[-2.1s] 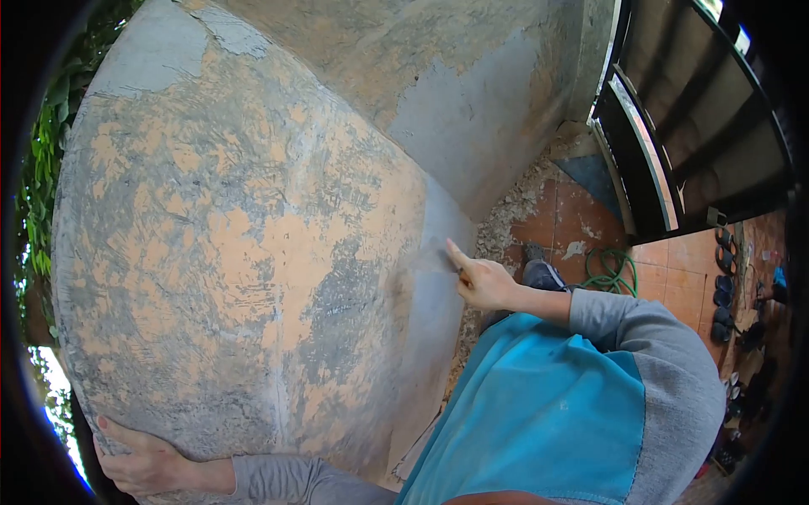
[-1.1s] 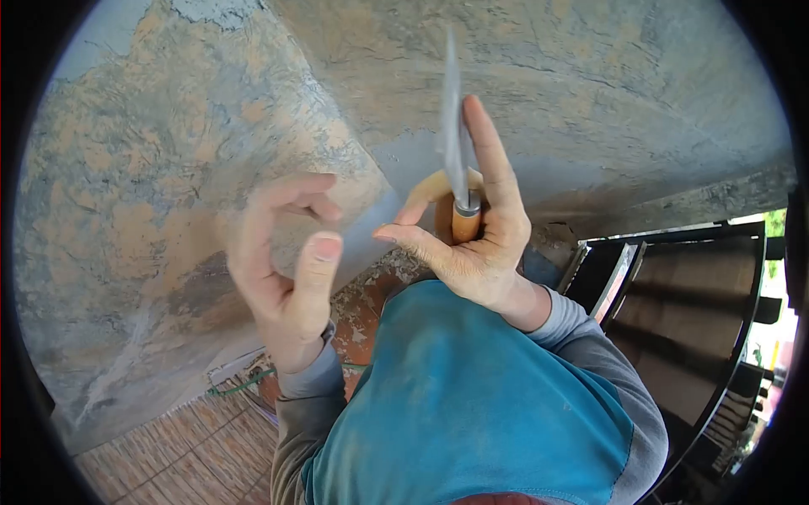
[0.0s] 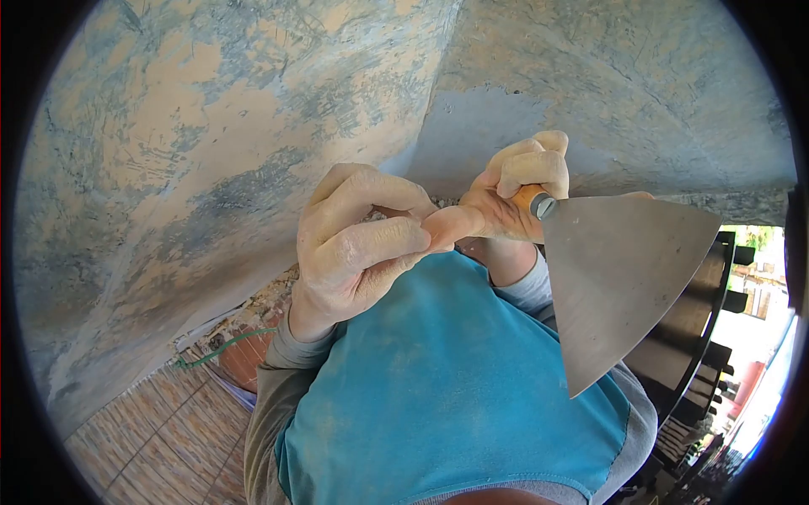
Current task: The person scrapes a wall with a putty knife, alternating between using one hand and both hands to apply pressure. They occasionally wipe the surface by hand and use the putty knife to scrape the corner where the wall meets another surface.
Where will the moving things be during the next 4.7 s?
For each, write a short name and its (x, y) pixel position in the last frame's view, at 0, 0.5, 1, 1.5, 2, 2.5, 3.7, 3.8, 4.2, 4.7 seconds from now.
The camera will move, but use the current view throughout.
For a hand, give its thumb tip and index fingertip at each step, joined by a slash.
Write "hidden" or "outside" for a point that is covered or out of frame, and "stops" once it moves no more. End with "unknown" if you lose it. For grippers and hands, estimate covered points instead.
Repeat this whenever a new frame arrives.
putty knife with wooden handle: (600, 252) (568, 302) (566, 304) (559, 289) (552, 290) (483, 243) (516, 113) (501, 119) (482, 117) (435, 194)
left hand: (448, 247)/(434, 229) (390, 291)/(387, 291) (387, 296)/(379, 306) (391, 302)/(368, 312) (400, 308)/(386, 312) (401, 287)/(401, 277) (543, 219)/(555, 208) (555, 224)/(567, 202) (522, 223)/(499, 213) (462, 199)/(463, 178)
right hand: (415, 252)/(496, 189) (378, 289)/(459, 224) (380, 299)/(452, 223) (389, 314)/(439, 226) (392, 325)/(474, 217) (367, 277)/(494, 175) (525, 211)/(498, 101) (521, 221)/(487, 109) (491, 213)/(478, 95) (476, 208)/(450, 145)

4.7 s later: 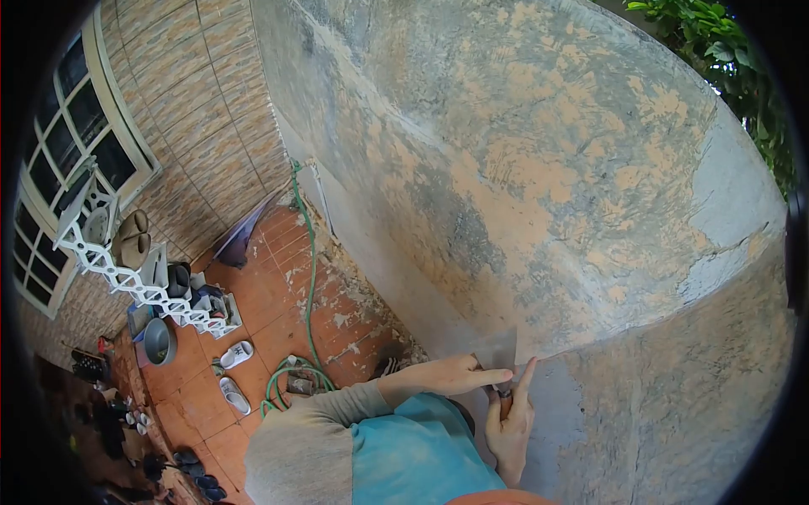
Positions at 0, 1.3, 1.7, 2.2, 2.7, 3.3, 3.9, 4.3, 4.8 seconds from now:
putty knife with wooden handle: (502, 361) (587, 362) (635, 307) (650, 297) (670, 296) (660, 303) (656, 298) (640, 303) (634, 288)
left hand: (509, 373)/(518, 377) (554, 361)/(554, 305) (608, 403)/(622, 375) (612, 391)/(623, 354) (641, 391)/(642, 352) (631, 398)/(633, 353) (624, 396)/(639, 355) (606, 392)/(634, 345) (614, 381)/(617, 344)
right hand: (495, 397)/(537, 362) (571, 413)/(611, 384) (581, 362)/(614, 344) (603, 350)/(617, 341) (622, 353)/(629, 346) (620, 354)/(619, 351) (621, 372)/(631, 349) (606, 374)/(628, 356) (578, 349)/(606, 336)

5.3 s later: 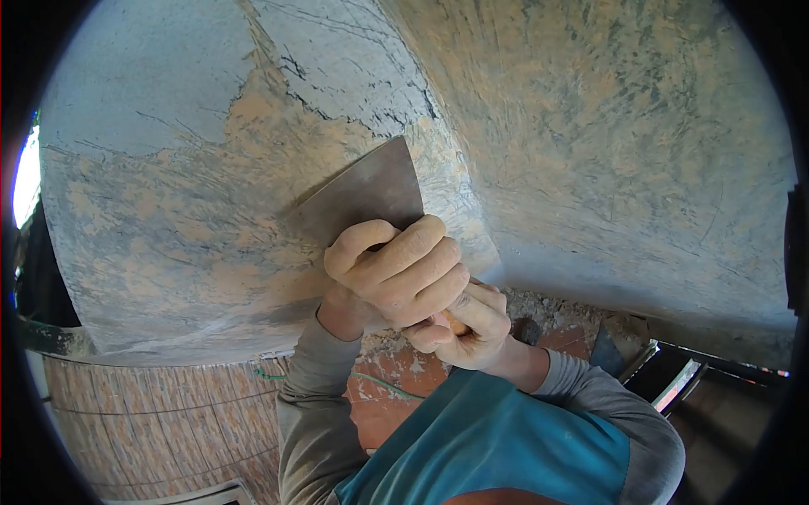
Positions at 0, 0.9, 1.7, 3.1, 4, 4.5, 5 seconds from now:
putty knife with wooden handle: (369, 205) (378, 171) (302, 125) hidden outside hidden hidden
left hand: (461, 323)/(432, 270) (486, 313)/(451, 249) (488, 329)/(438, 232) (580, 368)/(366, 82) (426, 486)/(310, 425) (215, 419)/(220, 321) (203, 394)/(247, 332)
right hand: (420, 309)/(413, 281) (434, 292)/(427, 256) (420, 301)/(409, 261) (366, 245)/(330, 147) (495, 202)/(566, 19) unknown

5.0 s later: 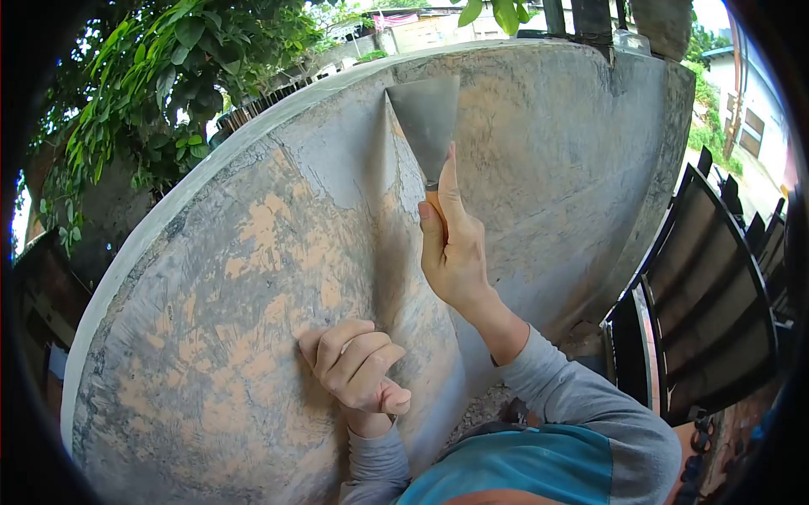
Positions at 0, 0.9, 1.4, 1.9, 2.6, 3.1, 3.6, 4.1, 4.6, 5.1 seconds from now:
putty knife with wooden handle: (429, 134) (484, 136) (415, 122) (476, 122) (431, 117) (429, 122) (477, 244) (484, 107) (451, 93) (433, 108)
left hand: (412, 388)/(396, 354) (411, 404)/(391, 368) (415, 413)/(392, 371) (411, 423)/(389, 378) (417, 422)/(391, 375) (419, 414)/(391, 375) (470, 356)/(432, 339) (548, 250)/(535, 208) (521, 257)/(469, 252) (501, 287)/(452, 291)
right hand: (432, 206)/(460, 151) (420, 202)/(454, 146) (412, 198)/(440, 135) (421, 192)/(461, 131) (415, 196)/(453, 137) (422, 206)/(462, 147) (474, 267)/(482, 219) (501, 159)/(502, 147) (478, 139)/(481, 93) (458, 163)/(483, 112)

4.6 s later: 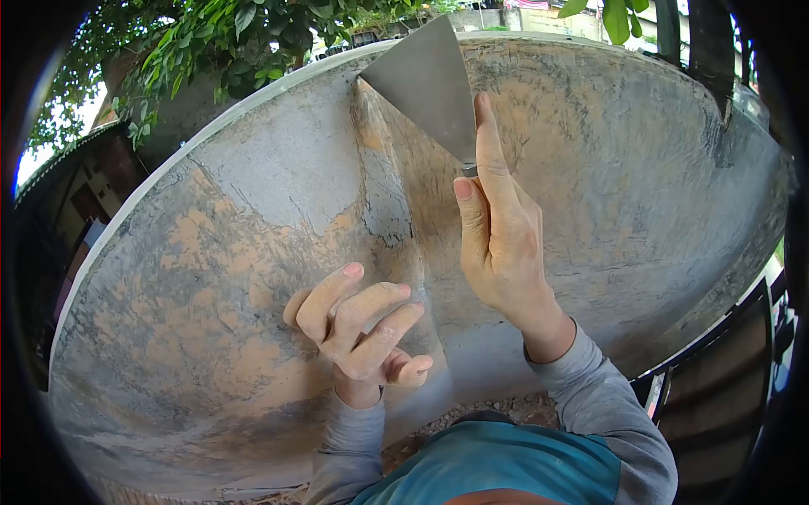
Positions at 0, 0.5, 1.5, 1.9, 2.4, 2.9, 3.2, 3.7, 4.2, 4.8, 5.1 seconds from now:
putty knife with wooden handle: (437, 104) (413, 120) (423, 115) (428, 115) (477, 126) (424, 115) (553, 182) (516, 324) (503, 356) (533, 319) (499, 342)
left hand: (434, 366)/(408, 315) (369, 394)/(367, 349) (311, 417)/(338, 369) (313, 434)/(348, 374) (317, 447)/(351, 380) (343, 454)/(370, 388) (376, 442)/(382, 379) (359, 152)/(336, 54) (395, 284)/(415, 214) (171, 132)/(94, 121) (351, 278)/(346, 219)
right hand: (468, 179)/(487, 110) (438, 201)/(482, 141) (431, 198)/(483, 119) (440, 196)/(493, 120) (428, 200)/(476, 130) (432, 205)/(478, 141) (462, 244)/(531, 187) (507, 346)/(518, 304) (510, 377)/(511, 351) (526, 342)/(527, 335) (509, 353)/(510, 349)

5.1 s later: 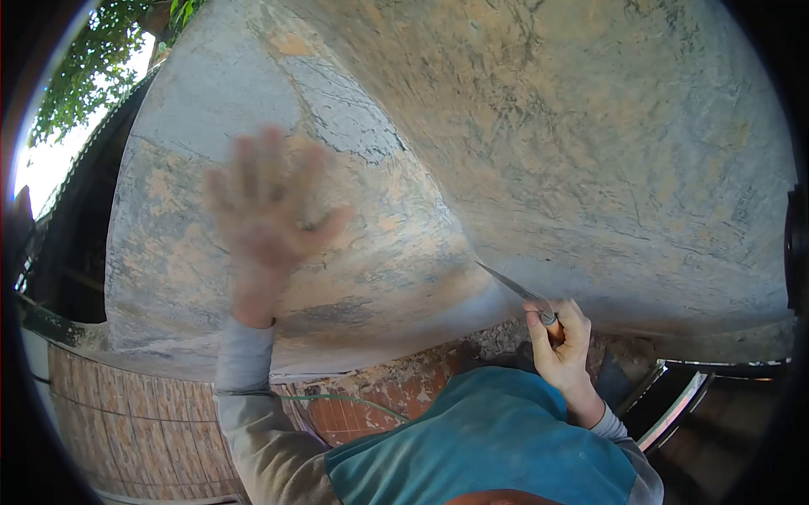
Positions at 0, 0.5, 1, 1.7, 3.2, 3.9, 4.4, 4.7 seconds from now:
putty knife with wooden handle: (525, 295) (522, 292) (445, 304) (442, 277) (430, 253) (423, 231) (415, 218) (416, 222)
left hand: (338, 197)/(309, 137) (436, 301)/(433, 287) (441, 336)/(444, 319) (427, 289)/(461, 289) (417, 258)/(451, 257) (409, 239)/(455, 248) (408, 231)/(451, 238) (406, 238)/(447, 247)
right hand: (531, 313)/(534, 309) (538, 318)/(528, 303) (474, 321)/(470, 303) (440, 310)/(443, 290) (441, 290)/(435, 262) (440, 271)/(434, 241) (436, 266)/(424, 234) (432, 271)/(425, 240)

